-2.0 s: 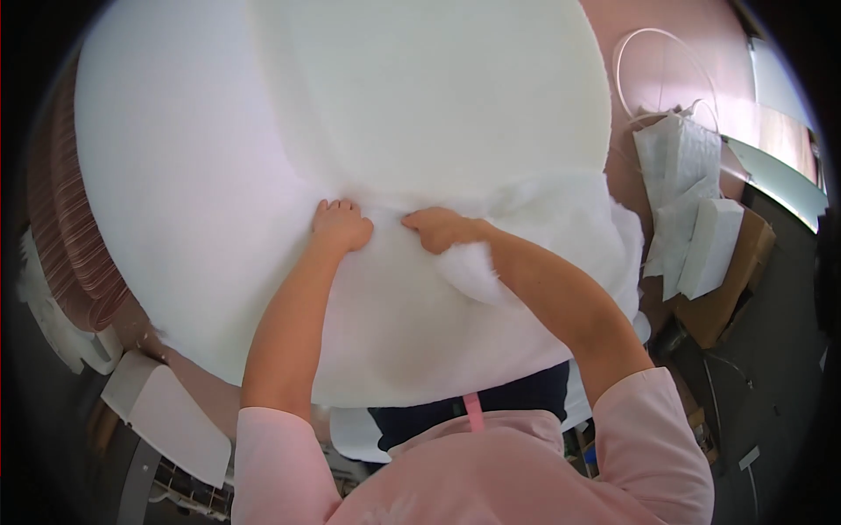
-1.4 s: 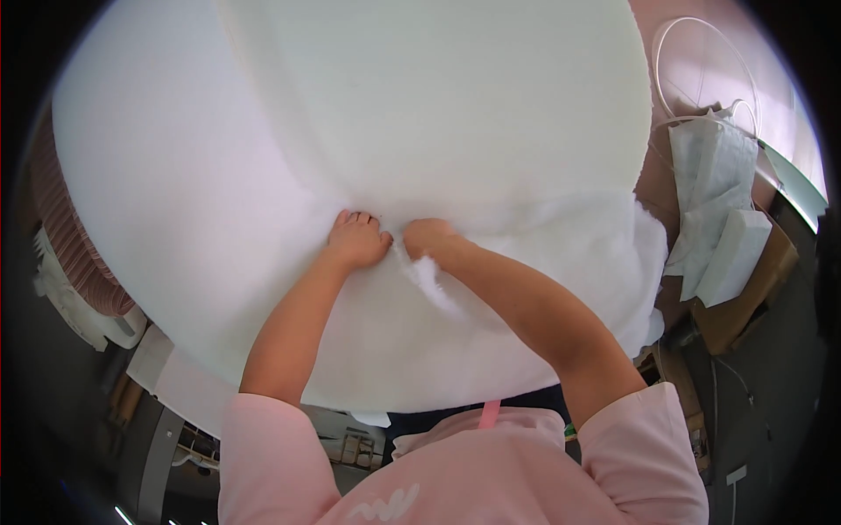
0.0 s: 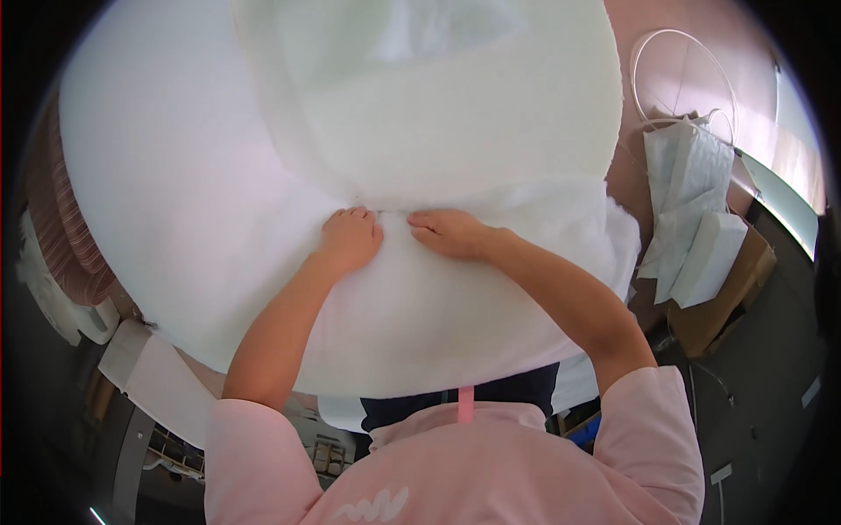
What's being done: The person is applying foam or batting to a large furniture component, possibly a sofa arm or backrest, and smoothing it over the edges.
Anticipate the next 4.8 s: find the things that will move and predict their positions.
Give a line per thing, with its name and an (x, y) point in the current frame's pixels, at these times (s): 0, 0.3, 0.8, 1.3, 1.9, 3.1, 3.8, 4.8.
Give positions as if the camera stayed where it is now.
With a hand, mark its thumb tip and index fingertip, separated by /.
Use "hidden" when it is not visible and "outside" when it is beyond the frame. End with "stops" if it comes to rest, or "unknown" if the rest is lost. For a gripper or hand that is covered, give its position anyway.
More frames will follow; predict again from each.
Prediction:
large white batting sheet: (348, 289) (351, 287) (359, 289) (378, 284) (399, 284) (412, 294) (431, 284) (430, 289)
left hand: (375, 224)/(367, 220) (375, 230)/(368, 227) (426, 232)/(416, 222) (463, 239)/(449, 227) (504, 251)/(486, 232) (482, 233)/(457, 223) (494, 236)/(474, 226) (532, 230)/(520, 219)
right hand: (417, 227)/(411, 217) (413, 236)/(422, 233) (461, 232)/(456, 223) (493, 230)/(487, 221) (622, 196)/(627, 194) (521, 200)/(512, 182) (531, 241)/(520, 225) (540, 224)/(531, 216)

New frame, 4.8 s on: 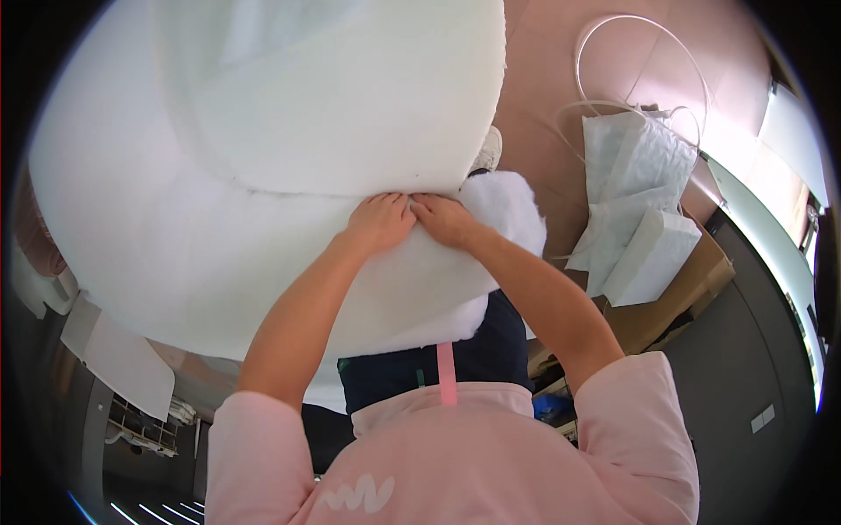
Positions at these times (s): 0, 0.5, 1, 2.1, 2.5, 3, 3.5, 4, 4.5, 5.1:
large white batting sheet: (302, 262) (305, 261) (318, 258) (335, 268) (340, 263) (400, 315) (370, 304) (395, 321) (374, 341) (378, 330)
left hand: (408, 211)/(404, 199) (420, 232)/(411, 214) (440, 239)/(424, 213) (423, 292)/(390, 275) (489, 306)/(456, 312) (461, 319)/(467, 322) (447, 287)/(445, 300) (424, 299)/(390, 301) (434, 302)/(428, 313) (439, 297)/(437, 299)
right hand: (417, 205)/(416, 197) (478, 201)/(477, 206) (445, 218)/(448, 222) (513, 228)/(489, 237) (489, 235)/(498, 204) (493, 267)/(477, 281) (489, 216)/(462, 239) (472, 298)/(452, 315) (466, 313)/(459, 335) (490, 270)/(479, 280)

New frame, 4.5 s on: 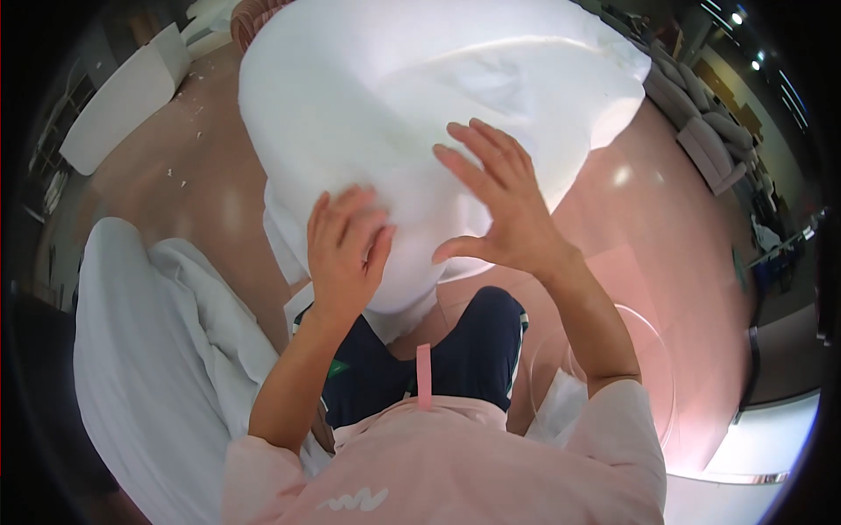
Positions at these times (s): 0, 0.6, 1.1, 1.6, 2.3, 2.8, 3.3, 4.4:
large white batting sheet: (342, 138) (354, 143) (368, 145) (333, 162) (325, 146) (368, 115) (367, 136) (361, 141)
left hand: (385, 232)/(378, 218) (384, 252)/(398, 226) (400, 241)/(424, 219) (382, 266)/(316, 226) (416, 249)/(397, 185) (403, 221)/(440, 171) (399, 214)/(422, 194) (412, 264)/(444, 236)
right hand: (464, 180)/(458, 154) (462, 278)/(455, 253) (499, 275)/(486, 247) (463, 232)/(427, 211) (511, 229)/(483, 204) (571, 225)/(579, 202) (459, 221)/(437, 248) (445, 175)/(454, 176)

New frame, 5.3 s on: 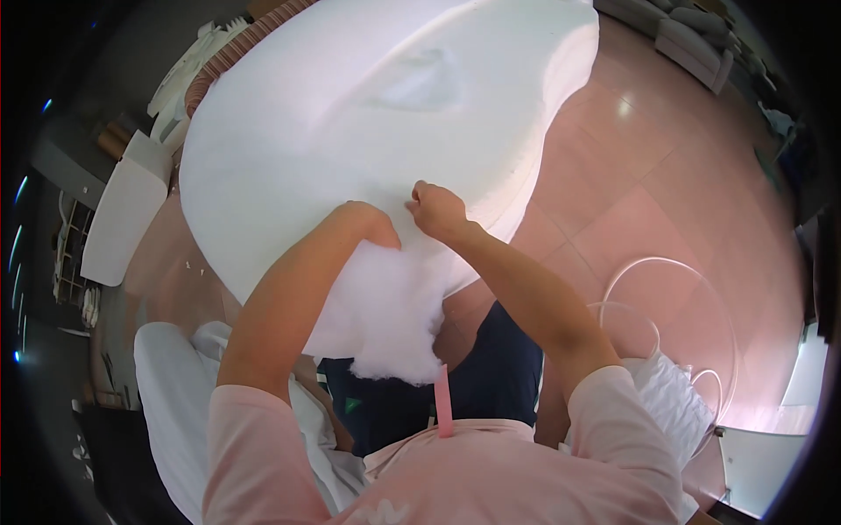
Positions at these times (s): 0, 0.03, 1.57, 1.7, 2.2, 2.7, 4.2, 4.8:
large white batting sheet: (289, 217) (290, 214) (266, 207) (272, 207) (268, 219) (273, 225) (271, 215) (272, 229)
left hand: (391, 244)/(377, 236) (393, 246)/(378, 238) (362, 248)/(361, 239) (350, 234)/(349, 232) (336, 218)/(335, 215) (340, 227)/(337, 221) (348, 224)/(339, 209) (356, 251)/(348, 242)
right hand: (406, 200)/(417, 197) (405, 203)/(417, 199) (340, 200)/(350, 202) (350, 202)/(358, 201) (341, 208)/(353, 204) (369, 218)/(373, 218) (360, 223)/(362, 228) (393, 225)/(394, 223)

